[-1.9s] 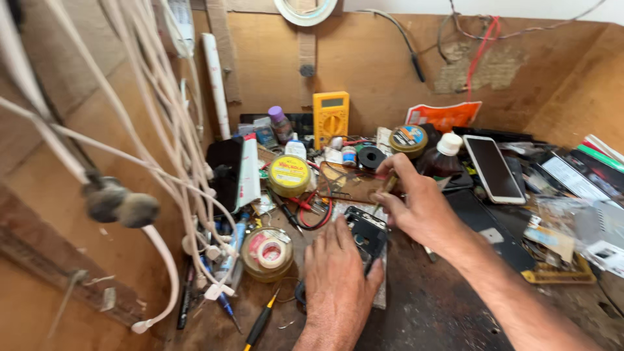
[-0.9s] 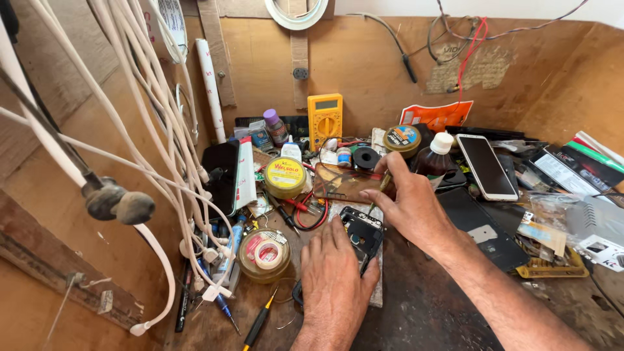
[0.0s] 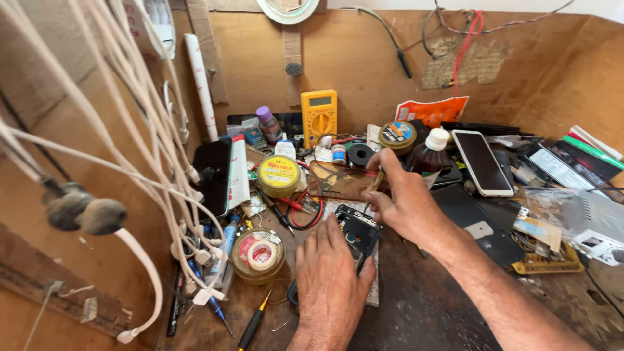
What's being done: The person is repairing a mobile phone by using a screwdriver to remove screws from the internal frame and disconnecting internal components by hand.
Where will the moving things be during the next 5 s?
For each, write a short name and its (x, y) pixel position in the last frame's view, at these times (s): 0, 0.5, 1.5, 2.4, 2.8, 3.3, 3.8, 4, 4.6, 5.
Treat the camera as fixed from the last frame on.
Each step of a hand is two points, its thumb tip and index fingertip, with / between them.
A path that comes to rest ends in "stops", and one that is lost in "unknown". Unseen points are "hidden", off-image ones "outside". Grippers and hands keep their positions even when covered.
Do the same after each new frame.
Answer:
brass precision screwdriver: (376, 182) (378, 184) (385, 186) (462, 214) (454, 216) (463, 210) (457, 216) (455, 216) (461, 209) (408, 233)
right hand: (365, 196)/(372, 175) (366, 195)/(376, 176) (373, 190)/(382, 165) (451, 231)/(458, 224) (453, 231)/(459, 228) (454, 223)/(460, 218) (455, 231)/(461, 226) (455, 231)/(462, 227) (452, 222)/(460, 219) (403, 244)/(405, 239)

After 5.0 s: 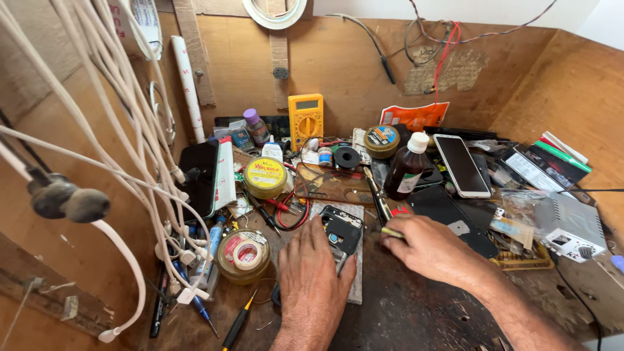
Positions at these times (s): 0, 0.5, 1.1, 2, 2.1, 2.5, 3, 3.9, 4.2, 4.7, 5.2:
brass precision screwdriver: (393, 233) (396, 232) (405, 222) (414, 222) (419, 221) (419, 225) (403, 227) (406, 230) (395, 216) (388, 207) (385, 209)
black plastic phone frame: (336, 241) (336, 240) (307, 266) (307, 266) (307, 266) (307, 266) (307, 266) (307, 266) (338, 243) stops
opened phone body with battery: (342, 216) (343, 216) (310, 257) (310, 257) (310, 257) (310, 257) (310, 257) (310, 257) (346, 218) stops
left hand: (352, 259)/(314, 213) (353, 259)/(314, 213) (362, 221)/(362, 217) (382, 227)/(378, 220) (381, 227)/(377, 219) (383, 225)/(372, 216) (380, 226)/(370, 218) (358, 231)/(367, 210) (345, 248)/(321, 215) (351, 272)/(315, 222) (348, 272)/(312, 221)
right hand: (388, 243)/(390, 238) (390, 241)/(387, 230) (394, 232)/(385, 229) (400, 231)/(393, 230) (402, 231)/(397, 227) (393, 232)/(400, 226) (394, 231)/(398, 225) (397, 237)/(405, 236) (383, 221)/(388, 220) (377, 211)/(379, 214) (374, 214)/(381, 215)

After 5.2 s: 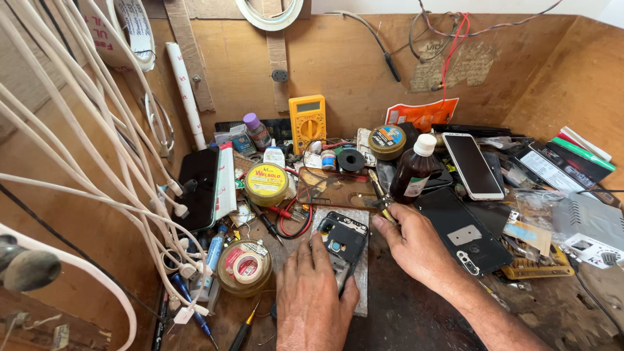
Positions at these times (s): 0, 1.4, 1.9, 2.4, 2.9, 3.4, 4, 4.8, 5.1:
brass precision screwdriver: (387, 214) (383, 217) (379, 226) (390, 219) (373, 205) (364, 203) (354, 210) (349, 219) (351, 218)
black plastic phone frame: (337, 250) (333, 247) (329, 245) (341, 252) (342, 257) (347, 262) (352, 269) stops
opened phone body with battery: (347, 223) (344, 221) (348, 227) (342, 224) (314, 234) stops
left hand: (350, 283)/(311, 230) (350, 268)/(307, 216) (348, 257)/(301, 216) (355, 280)/(310, 220) (358, 290)/(314, 226) (359, 297)/(318, 230) (361, 309)/(328, 244) stops
right hand: (376, 220)/(384, 220) (371, 223)/(374, 223) (367, 230)/(371, 231) (378, 225)/(380, 227) (360, 212)/(368, 216) (352, 210)/(361, 214) (341, 220)/(350, 220) (339, 230)/(343, 223) (340, 229)/(344, 223)

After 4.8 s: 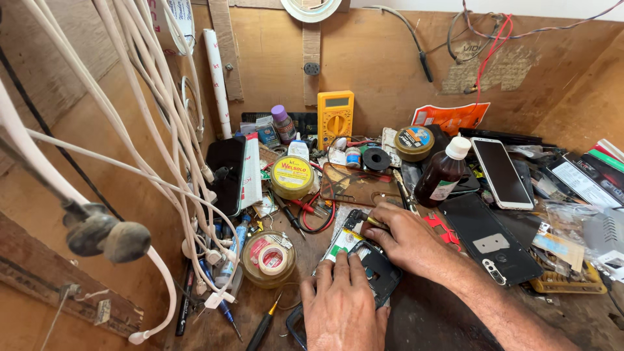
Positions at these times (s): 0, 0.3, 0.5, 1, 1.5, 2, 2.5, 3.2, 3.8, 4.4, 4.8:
brass precision screwdriver: (375, 222) (377, 222) (381, 217) (414, 197) (408, 217) (405, 226) (405, 229) (403, 228) (404, 226) (409, 217) (408, 218)
right hand: (365, 233)/(369, 226) (366, 232)/(369, 226) (370, 227)/(370, 224) (393, 202)/(384, 200) (399, 224)/(418, 200) (399, 231)/(416, 210) (397, 234)/(415, 213) (396, 233)/(413, 213) (398, 232)/(414, 211) (406, 220)/(422, 196) (404, 220)/(421, 196)

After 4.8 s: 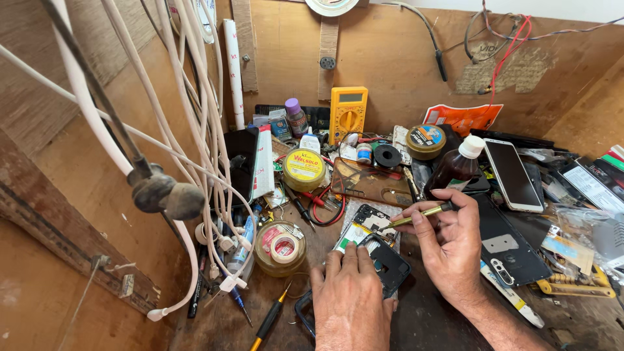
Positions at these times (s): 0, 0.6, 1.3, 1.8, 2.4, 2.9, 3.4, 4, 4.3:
brass precision screwdriver: (421, 214) (418, 216) (420, 213) (418, 214) (418, 215) (416, 215) (404, 201) (401, 198) (395, 199)
right hand: (417, 216)/(435, 193) (414, 218)/(432, 194) (417, 215)/(436, 191) (414, 214)/(434, 192) (414, 216)/(432, 194) (410, 216)/(427, 195) (386, 209)/(401, 192) (383, 207)/(393, 192) (383, 206)/(390, 194)

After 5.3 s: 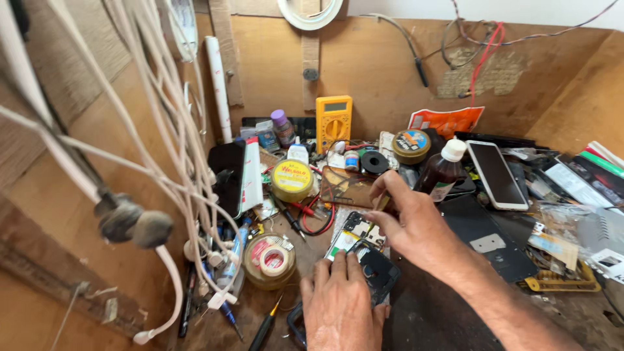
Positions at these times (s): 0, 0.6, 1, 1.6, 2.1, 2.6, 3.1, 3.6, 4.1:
brass precision screwdriver: (382, 204) (383, 205) (385, 205) (384, 206) (382, 202) (383, 205) (382, 204) (399, 198) (483, 203)
right hand: (370, 214)/(379, 199) (370, 216)/(376, 199) (370, 216)/(378, 202) (367, 217)/(378, 199) (367, 215)/(378, 199) (368, 216)/(380, 200) (370, 216)/(379, 203) (382, 205)/(392, 181) (472, 197)/(471, 195)

